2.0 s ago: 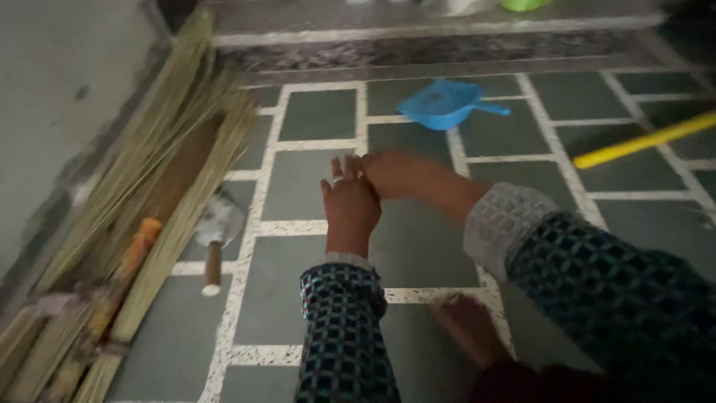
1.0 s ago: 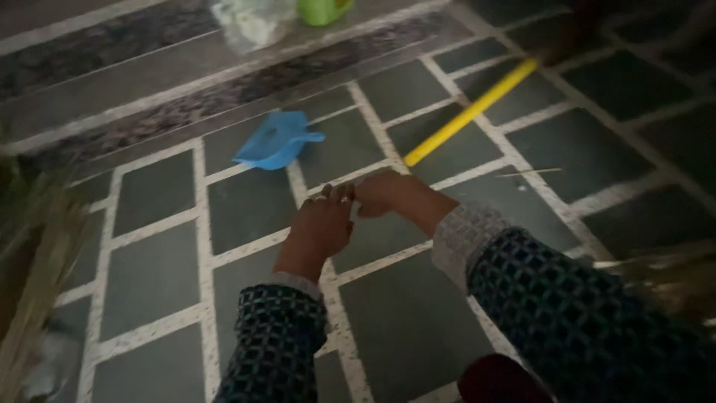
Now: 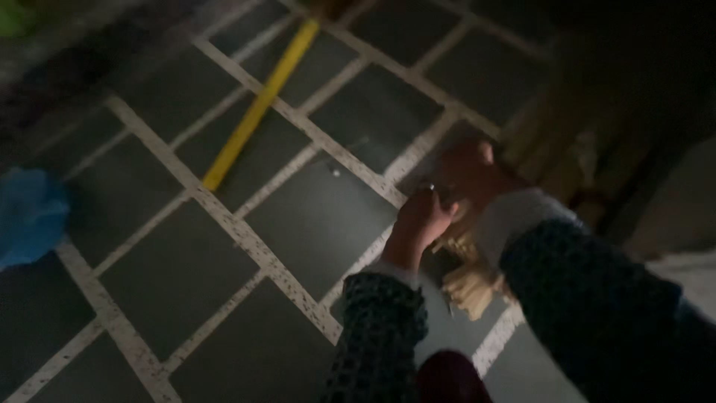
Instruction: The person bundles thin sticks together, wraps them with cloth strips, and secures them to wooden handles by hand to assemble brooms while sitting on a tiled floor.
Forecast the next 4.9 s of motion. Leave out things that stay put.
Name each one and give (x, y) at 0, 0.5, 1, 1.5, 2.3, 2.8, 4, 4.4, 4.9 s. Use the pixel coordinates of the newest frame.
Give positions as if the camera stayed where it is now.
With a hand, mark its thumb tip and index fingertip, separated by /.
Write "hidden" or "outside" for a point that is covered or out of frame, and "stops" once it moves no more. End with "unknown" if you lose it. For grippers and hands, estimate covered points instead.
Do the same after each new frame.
stick broom with grey-purple cloth band: (535, 118) (535, 118) (505, 125) (448, 139) (414, 144) (197, 115) outside hidden outside
left hand: (455, 200)/(438, 179) (454, 197)/(444, 182) (426, 217)/(417, 212) (360, 220)/(332, 194) (314, 241)/(306, 212) (166, 266)/(131, 235) outside outside outside
right hand: (435, 164)/(443, 161) (433, 145)/(440, 145) (437, 141)/(437, 148) (421, 155)/(415, 168) (380, 142)/(385, 149) (190, 92)/(210, 108) unknown

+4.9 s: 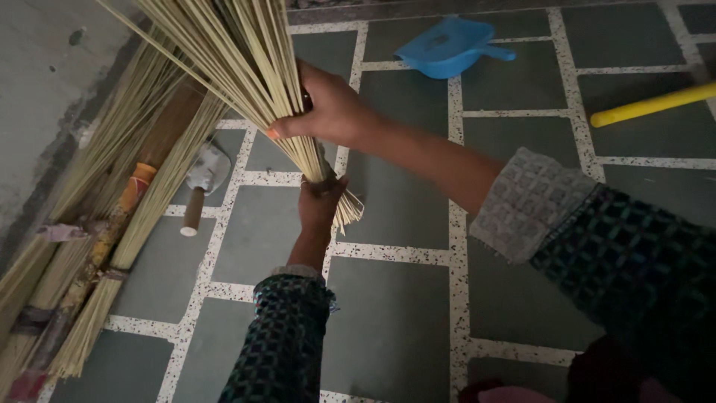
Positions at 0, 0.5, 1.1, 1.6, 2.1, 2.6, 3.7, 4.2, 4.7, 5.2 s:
stick broom with grey-purple cloth band: (255, 76) (262, 67) (182, 102) (13, 186) (29, 234) (200, 123) stops
left hand: (345, 183)/(327, 177) (311, 183)/(284, 172) (184, 242)/(147, 227) outside outside (29, 365)/outside (258, 144)/(242, 127) (487, 115)/(459, 118) (564, 179)/(561, 144) outside
right hand: (272, 134)/(268, 79) (252, 91)/(258, 56) (162, 68)/(177, 69) (52, 138)/(67, 141) (74, 216)/(98, 200) (90, 213)/(114, 193) (236, 112)/(231, 114) (478, 85)/(467, 89) (588, 119)/(578, 128) outside

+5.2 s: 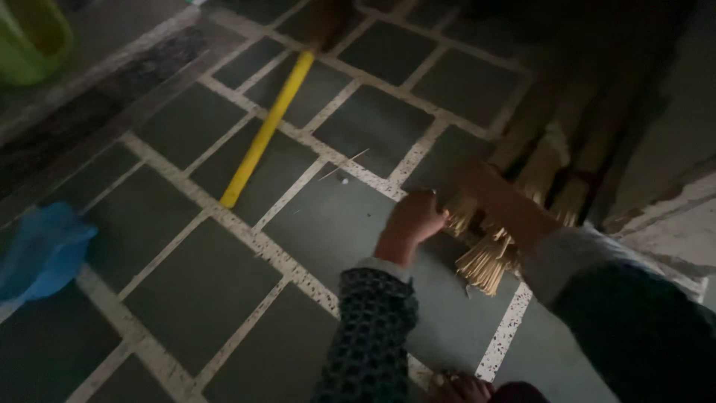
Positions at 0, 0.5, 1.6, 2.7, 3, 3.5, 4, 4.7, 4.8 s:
stick broom with maroon cloth band: (531, 112) (537, 94) (415, 160) (184, 198) (127, 224) outside outside hidden hidden
left hand: (446, 211)/(431, 192) (473, 199)/(461, 188) (333, 252)/(323, 221) outside/(129, 401) outside outside unknown
right hand: (441, 172)/(446, 177) (481, 161)/(486, 166) (385, 151)/(383, 160) (162, 203)/(175, 201) (112, 229)/(129, 220) outside outside unknown

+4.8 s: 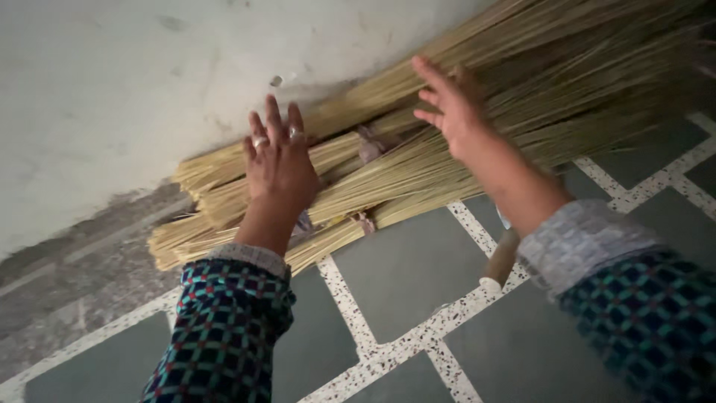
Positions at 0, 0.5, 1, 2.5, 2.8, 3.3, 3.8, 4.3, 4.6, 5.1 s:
left hand: (316, 167)/(290, 105) (323, 173)/(302, 122) (344, 176)/(333, 138) (583, 182)/(577, 143) (698, 212)/(695, 172) outside outside outside unknown
right hand: (414, 65)/(454, 59) (381, 135)/(399, 92) (379, 140)/(407, 91) (599, 187)/(607, 147) (708, 245)/outside outside outside outside unknown

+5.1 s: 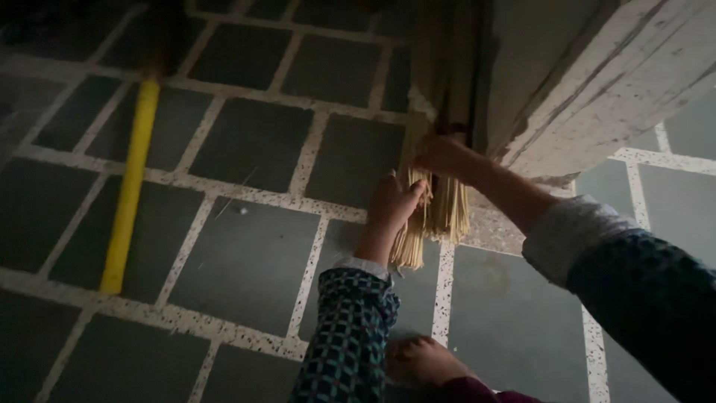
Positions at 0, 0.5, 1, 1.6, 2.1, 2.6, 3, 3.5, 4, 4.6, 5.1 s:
stick broom with white cloth band: (427, 73) (435, 88) (426, 84) (420, 72) (419, 64) (413, 60) (409, 55) (400, 52) (393, 79) (357, 128) (300, 140)
left hand: (426, 180)/(406, 180) (427, 197)/(415, 190) (404, 170)/(388, 196) (409, 196)/(399, 201) (399, 176)/(404, 187) (297, 178)/(312, 185) (289, 151)/(315, 156) (280, 157)/(309, 157) (377, 189)/(341, 150) (308, 258)/(288, 243) (279, 282)/(227, 241)
right hand: (418, 165)/(419, 157) (416, 165)/(421, 170) (408, 163)/(410, 168) (416, 152)/(412, 167) (411, 123)/(407, 138) (391, 137)/(394, 137) (383, 126)/(383, 136) (364, 122)/(370, 134) (360, 159)/(365, 171) (340, 150)/(349, 170) (283, 154)/(286, 154)

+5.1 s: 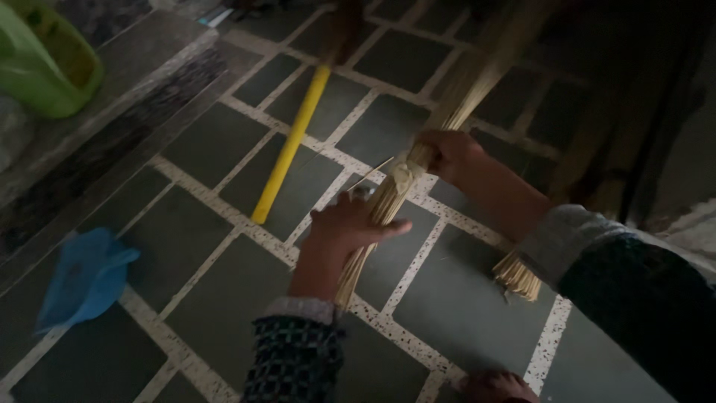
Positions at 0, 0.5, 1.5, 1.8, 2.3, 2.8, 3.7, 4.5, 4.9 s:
stick broom with white cloth band: (442, 123) (379, 128) (179, 140) (148, 159) outside outside hidden hidden hidden
left hand: (406, 233)/(367, 191) (344, 227)/(328, 201) (188, 263)/(157, 241) (172, 296)/(136, 275) (46, 397)/(7, 381) outside unknown
right hand: (423, 133)/(422, 135) (355, 144)/(356, 145) (162, 152)/(167, 157) (130, 179)/(143, 183) outside outside unknown

